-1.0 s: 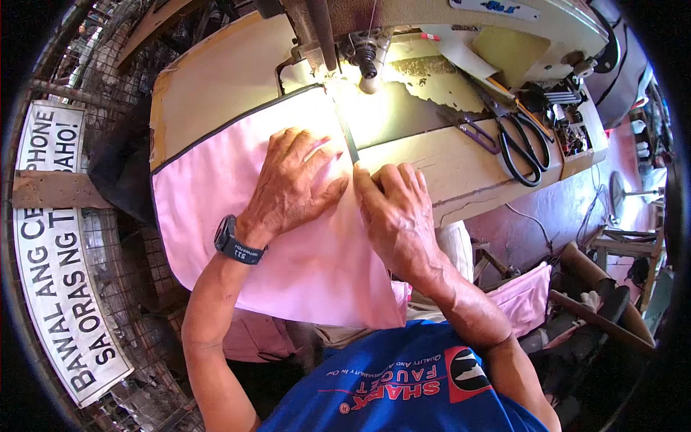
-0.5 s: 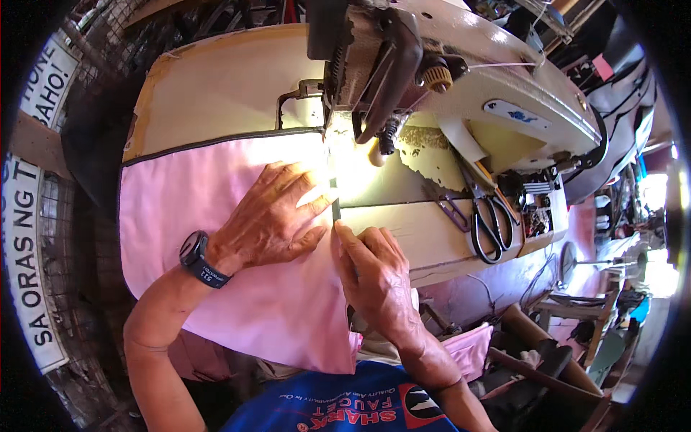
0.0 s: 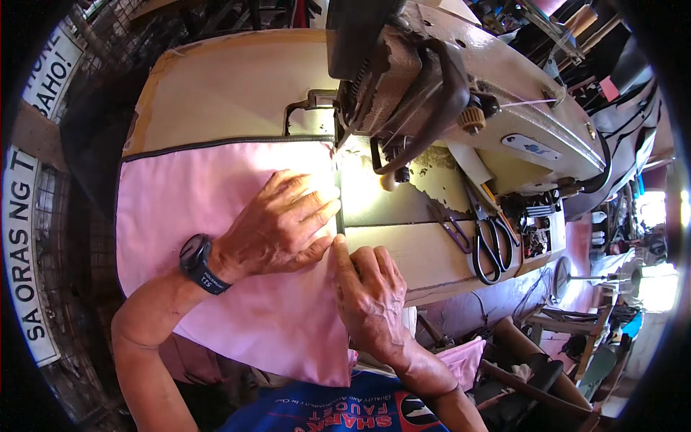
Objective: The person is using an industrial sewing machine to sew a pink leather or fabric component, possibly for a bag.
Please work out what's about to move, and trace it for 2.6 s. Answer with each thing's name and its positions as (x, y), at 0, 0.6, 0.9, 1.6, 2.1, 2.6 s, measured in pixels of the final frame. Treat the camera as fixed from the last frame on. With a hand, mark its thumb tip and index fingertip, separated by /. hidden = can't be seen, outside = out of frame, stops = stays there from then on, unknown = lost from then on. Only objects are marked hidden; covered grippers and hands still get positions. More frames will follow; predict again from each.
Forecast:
pink fabric panel with black trim: (238, 248) (242, 212) (237, 209) (218, 257) (208, 267) (171, 274)
left hand: (332, 235)/(336, 204) (320, 205)/(324, 186) (316, 195)/(324, 181) (302, 185)/(310, 150) (319, 148)/(325, 135) (311, 87)/(316, 75)
right hand: (346, 280)/(344, 239) (337, 241)/(340, 208) (335, 234)/(337, 199) (349, 241)/(357, 219) (355, 238)/(361, 219) (599, 136)/(604, 124)

